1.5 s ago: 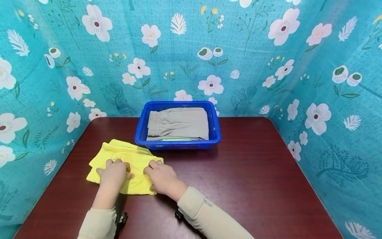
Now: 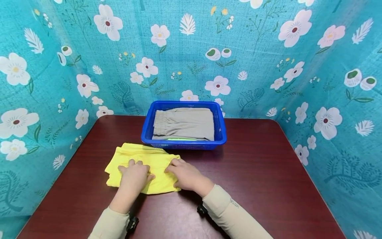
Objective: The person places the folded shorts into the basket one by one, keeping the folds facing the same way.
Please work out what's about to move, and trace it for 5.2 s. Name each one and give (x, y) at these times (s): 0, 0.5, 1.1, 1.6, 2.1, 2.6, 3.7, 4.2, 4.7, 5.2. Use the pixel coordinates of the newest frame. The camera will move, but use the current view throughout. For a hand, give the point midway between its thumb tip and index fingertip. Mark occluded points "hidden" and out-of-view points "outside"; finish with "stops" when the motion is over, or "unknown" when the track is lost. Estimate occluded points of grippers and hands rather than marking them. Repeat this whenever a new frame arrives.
folded yellow shorts: (144, 169) (151, 170) (155, 170) (159, 170) (163, 170) (170, 171) (178, 171) (181, 171) stops
left hand: (153, 176) (154, 178) (156, 178) (160, 177) (164, 176) (171, 177) (178, 176) (171, 169) (164, 166) (163, 165)
right hand: (173, 179) (181, 178) (184, 178) (188, 178) (192, 178) (200, 178) (206, 177) stops

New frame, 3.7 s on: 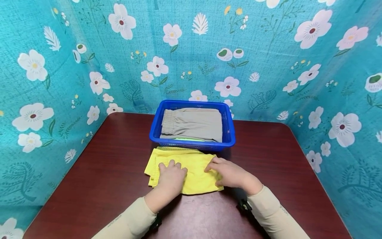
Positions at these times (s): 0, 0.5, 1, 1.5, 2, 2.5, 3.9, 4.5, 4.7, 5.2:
left hand: (185, 177) (179, 169) (172, 165) (170, 165) (169, 165) (164, 163) (166, 168) (165, 165) stops
right hand: (213, 179) (215, 178) (215, 178) (214, 176) (213, 171) (217, 167) (222, 171) (218, 168) (215, 169) (213, 170)

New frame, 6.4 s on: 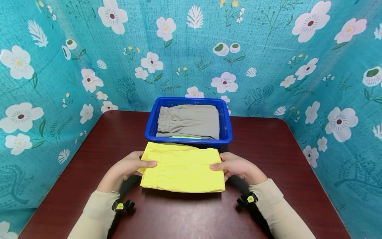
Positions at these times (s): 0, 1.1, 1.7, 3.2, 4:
folded yellow shorts: (183, 168) (185, 164) (188, 162) (193, 147) (190, 137)
left hand: (160, 161) (160, 157) (162, 155) (164, 139) (163, 132)
right hand: (212, 166) (217, 161) (221, 158) (226, 144) (225, 133)

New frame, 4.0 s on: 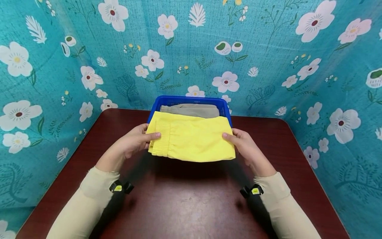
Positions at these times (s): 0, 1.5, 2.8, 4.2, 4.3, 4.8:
folded yellow shorts: (191, 137) (191, 120) (191, 114) (190, 117) stops
left hand: (163, 132) (166, 113) (167, 106) (168, 112) stops
right hand: (226, 133) (225, 117) (222, 111) (220, 117) stops

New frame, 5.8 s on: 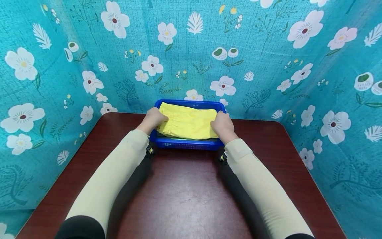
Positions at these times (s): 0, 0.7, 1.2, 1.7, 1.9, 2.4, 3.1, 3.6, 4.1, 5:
left hand: (167, 118) (167, 118) (165, 118) (164, 117) (163, 118) (161, 122) (161, 124) (160, 128) (167, 137) (168, 141)
right hand: (219, 118) (219, 118) (219, 119) (218, 119) (218, 119) (219, 119) (221, 125) (224, 132) (227, 138) (230, 141)

